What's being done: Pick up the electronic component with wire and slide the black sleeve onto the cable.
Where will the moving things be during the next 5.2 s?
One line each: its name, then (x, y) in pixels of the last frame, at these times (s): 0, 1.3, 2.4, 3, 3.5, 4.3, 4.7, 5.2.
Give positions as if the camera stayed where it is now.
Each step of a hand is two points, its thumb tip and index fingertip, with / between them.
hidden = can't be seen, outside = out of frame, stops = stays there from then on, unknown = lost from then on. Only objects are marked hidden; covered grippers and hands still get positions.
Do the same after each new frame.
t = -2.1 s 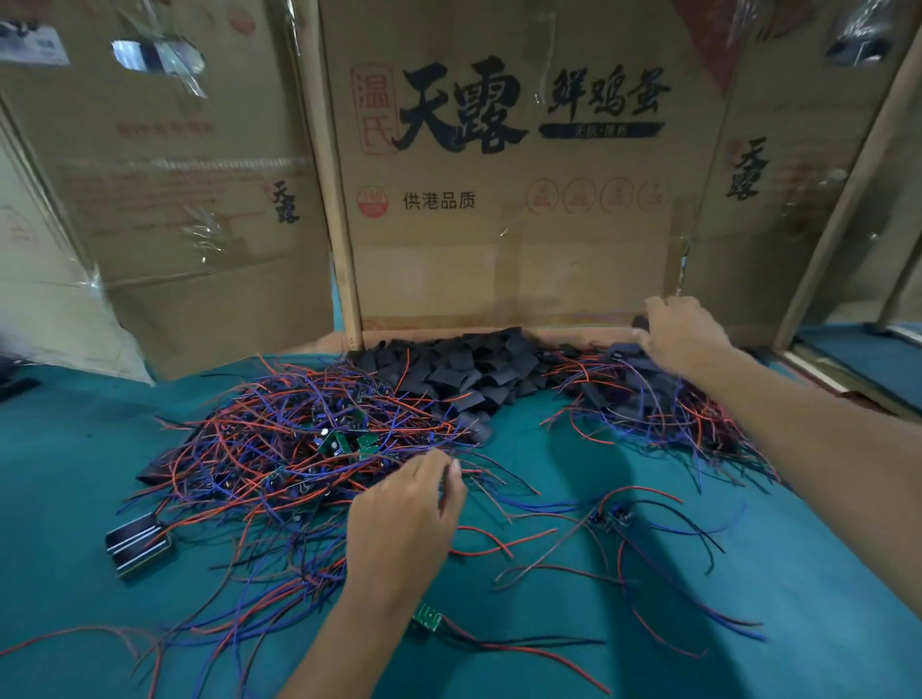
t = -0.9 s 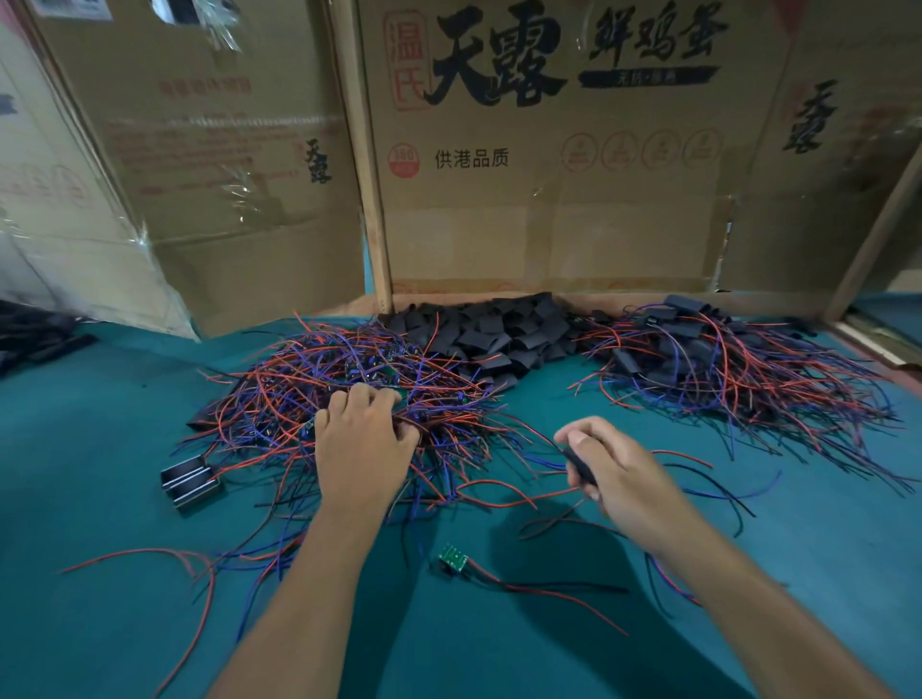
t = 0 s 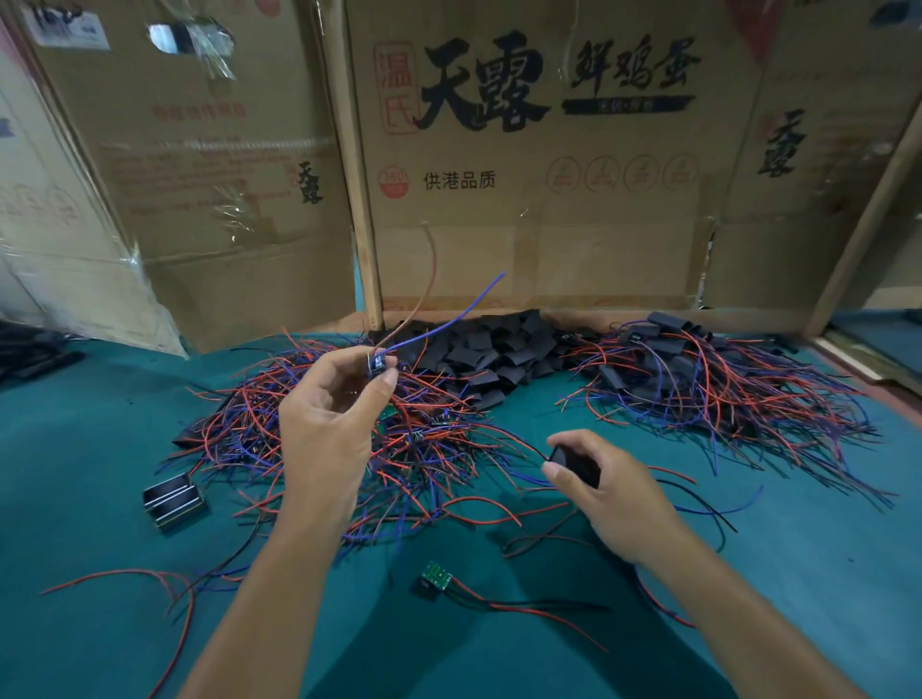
black sleeve: (575, 464) (487, 502) (467, 525) (537, 456) (550, 453) (543, 456) (533, 472) (518, 471)
small circuit board with wires: (377, 363) (370, 367) (383, 374) (483, 411) (512, 440) (516, 453) (518, 470) (515, 470)
left hand: (390, 369)/(384, 353) (365, 368)/(372, 363) (380, 374)/(382, 371) (498, 427)/(495, 411) (511, 441)/(505, 434) (514, 456)/(510, 451) (513, 471)/(504, 466) (508, 477)/(490, 475)
right hand: (544, 467)/(546, 445) (480, 523)/(483, 504) (450, 557)/(451, 506) (514, 467)/(522, 441) (530, 470)/(530, 434) (531, 470)/(523, 430) (527, 481)/(519, 436) (545, 532)/(539, 494)

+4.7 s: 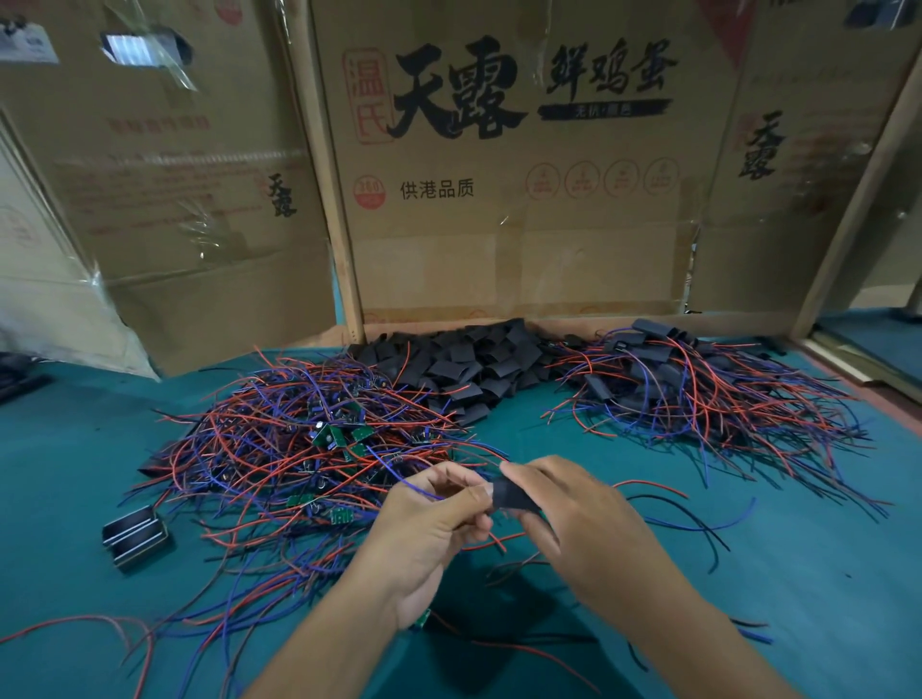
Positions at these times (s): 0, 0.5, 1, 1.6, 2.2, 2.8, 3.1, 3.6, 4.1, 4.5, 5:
black sleeve: hidden hidden hidden (493, 378) (490, 472) (505, 468) (503, 475) (508, 475) (523, 481) (518, 488) (489, 495)
small circuit board with wires: hidden hidden hidden hidden hidden hidden (318, 423) (317, 341) (343, 417) (319, 412) (313, 407)
left hand: (493, 495)/(483, 491) (489, 501)/(469, 500) (422, 445)/(423, 466) (387, 443)/(386, 452) (499, 496)/(488, 496) (322, 426)/(301, 419) (323, 433)/(312, 409) (306, 344)/(327, 325) (355, 415)/(345, 406) (340, 407)/(318, 394) (335, 404)/(310, 391)
right hand: (508, 506)/(499, 457) (530, 558)/(522, 518) (618, 364)/(620, 346) (506, 393)/(503, 381) (492, 493)/(488, 456) (495, 492)/(499, 467) (492, 497)/(497, 466) (497, 495)/(501, 464) (507, 500)/(518, 481) (505, 511)/(511, 494) (479, 525)/(476, 497)

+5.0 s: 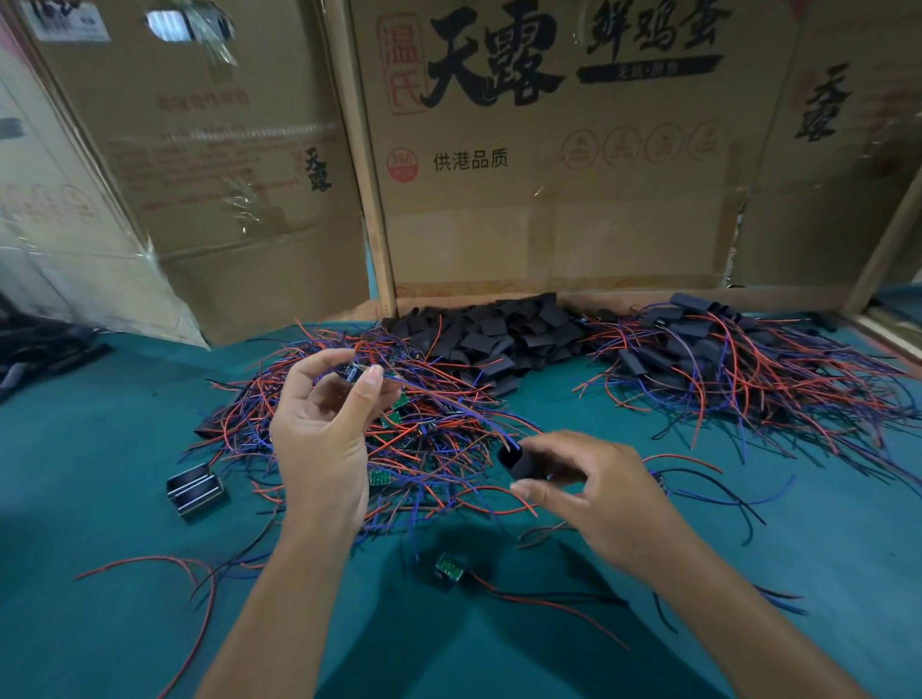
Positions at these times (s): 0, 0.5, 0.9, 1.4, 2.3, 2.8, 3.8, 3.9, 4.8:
black sleeve: (523, 461) (522, 470) (535, 451) (540, 444) (553, 436) (540, 450) hidden hidden hidden
small circuit board with wires: (356, 373) (362, 377) (494, 426) (509, 425) (534, 431) (534, 446) hidden hidden hidden
left hand: (376, 371)/(353, 358) (382, 373)/(358, 358) (474, 409)/(496, 401) (506, 422)/(503, 400) (522, 436)/(537, 422) (512, 428)/(550, 433) (444, 427)/(446, 423) (444, 427)/(448, 426) (553, 504)/(544, 422)
right hand: (513, 489)/(510, 462) (508, 492)/(515, 470) (519, 476)/(530, 440) (527, 464)/(534, 432) (537, 455)/(544, 421) (537, 461)/(525, 423) (551, 344)/(548, 335) (516, 369)/(498, 347) (545, 454)/(518, 475)

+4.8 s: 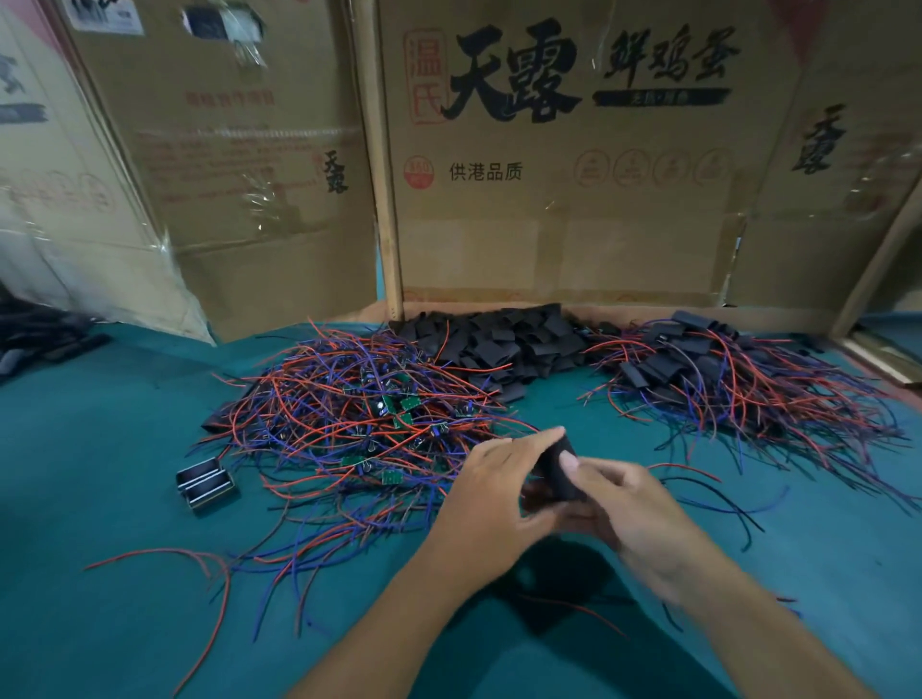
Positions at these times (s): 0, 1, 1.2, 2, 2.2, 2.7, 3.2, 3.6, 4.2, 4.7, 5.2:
black sleeve: (559, 467) (589, 449) (568, 459) (536, 483) (531, 483) (517, 491) (511, 510) (508, 502) (532, 478) (530, 482) (560, 467)
small circuit board with wires: hidden (384, 375) (392, 374) (402, 389) (405, 388) (409, 396) (415, 401) (414, 403) (449, 401) (505, 436) (509, 464)
left hand: (567, 507)/(560, 428) (386, 378)/(382, 385) (398, 383)/(398, 389) (401, 390)/(402, 402) (407, 390)/(408, 404) (410, 395)/(405, 414) (415, 402)/(410, 417) (421, 402)/(421, 417) (464, 413)/(462, 410) (523, 445)/(518, 450) (494, 443)/(513, 441)
right hand: (561, 459)/(533, 478) (592, 439)/(565, 451) (556, 468)/(554, 466) (532, 507)/(524, 462) (532, 505)/(528, 466) (527, 506)/(512, 467) (525, 522)/(500, 483) (508, 524)/(502, 479) (520, 500)/(527, 460) (515, 496)/(522, 458) (553, 484)/(551, 448)

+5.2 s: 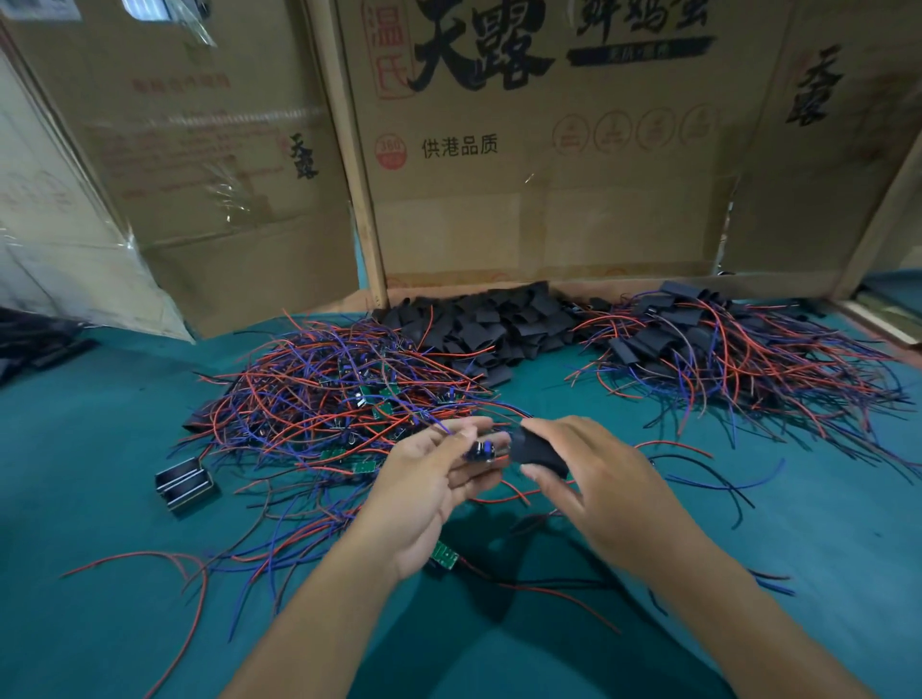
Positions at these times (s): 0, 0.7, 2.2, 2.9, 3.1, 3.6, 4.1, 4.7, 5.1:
black sleeve: (537, 451) (524, 457) (643, 315) hidden hidden hidden hidden hidden hidden
small circuit board with wires: (486, 450) (505, 453) (643, 315) hidden hidden hidden hidden hidden hidden
black sleeve: hidden hidden hidden hidden hidden (513, 352) (530, 456) (546, 436) (540, 433)
small circuit board with wires: hidden hidden hidden hidden hidden hidden hidden (372, 389) (333, 355)
left hand: (469, 429)/(491, 426) (498, 440)/(508, 434) (469, 434)/(466, 453) (439, 423)/(438, 436) (432, 421)/(432, 437) (438, 422)/(436, 426) (547, 499)/(525, 418) (412, 405)/(405, 389) (336, 351)/(337, 341)
right hand: (529, 469)/(529, 432) (518, 476)/(507, 434) (644, 333)/(649, 313) (622, 305)/(638, 307) (518, 363)/(519, 355) (519, 340)/(529, 353) (526, 449)/(519, 445) (542, 437)/(531, 429) (522, 451)/(528, 421)

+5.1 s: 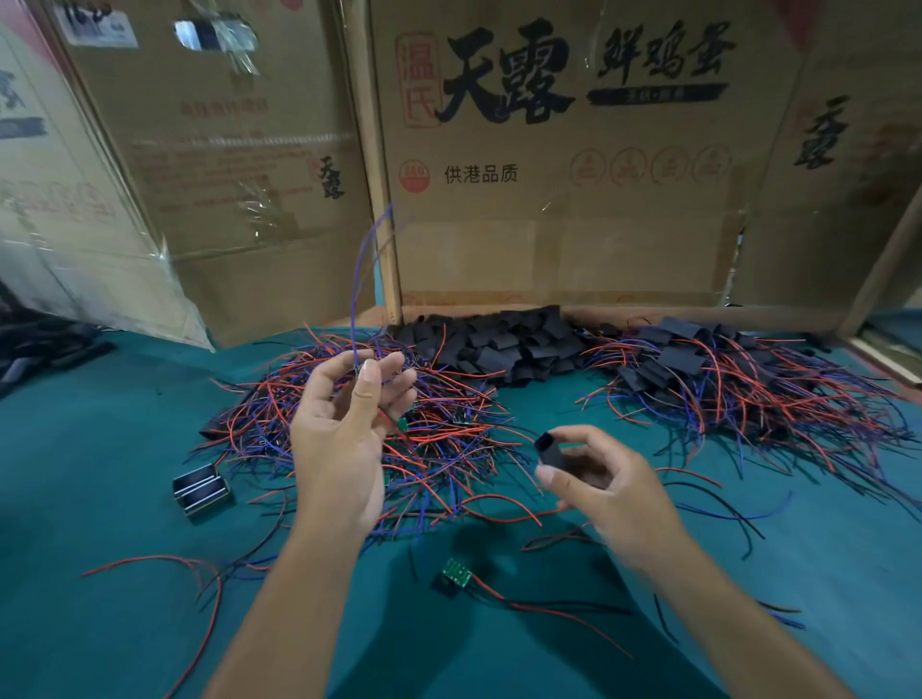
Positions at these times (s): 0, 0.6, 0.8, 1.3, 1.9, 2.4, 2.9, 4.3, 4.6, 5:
black sleeve: (556, 455) (528, 496) (521, 501) (518, 490) (534, 476) (554, 468) (552, 469) (674, 328) stops
small circuit board with wires: (362, 370) (363, 378) (372, 381) (377, 393) (472, 424) (524, 453) (533, 466) (674, 328) stops
left hand: (366, 367)/(365, 357) (362, 374)/(365, 370) (368, 377)/(373, 373) (368, 383)/(374, 382) (478, 414)/(461, 410) (529, 450)/(519, 446) (527, 470)/(521, 457) (417, 421)/(415, 436) (412, 426)/(409, 439) (408, 428)/(404, 443)
right hand: (538, 472)/(545, 442) (509, 518)/(518, 487) (500, 523)/(511, 493) (500, 516)/(510, 483) (512, 496)/(524, 456) (529, 483)/(535, 447) (537, 489)/(534, 448) (699, 340)/(700, 323) (507, 379)/(493, 366) (494, 388)/(483, 381)

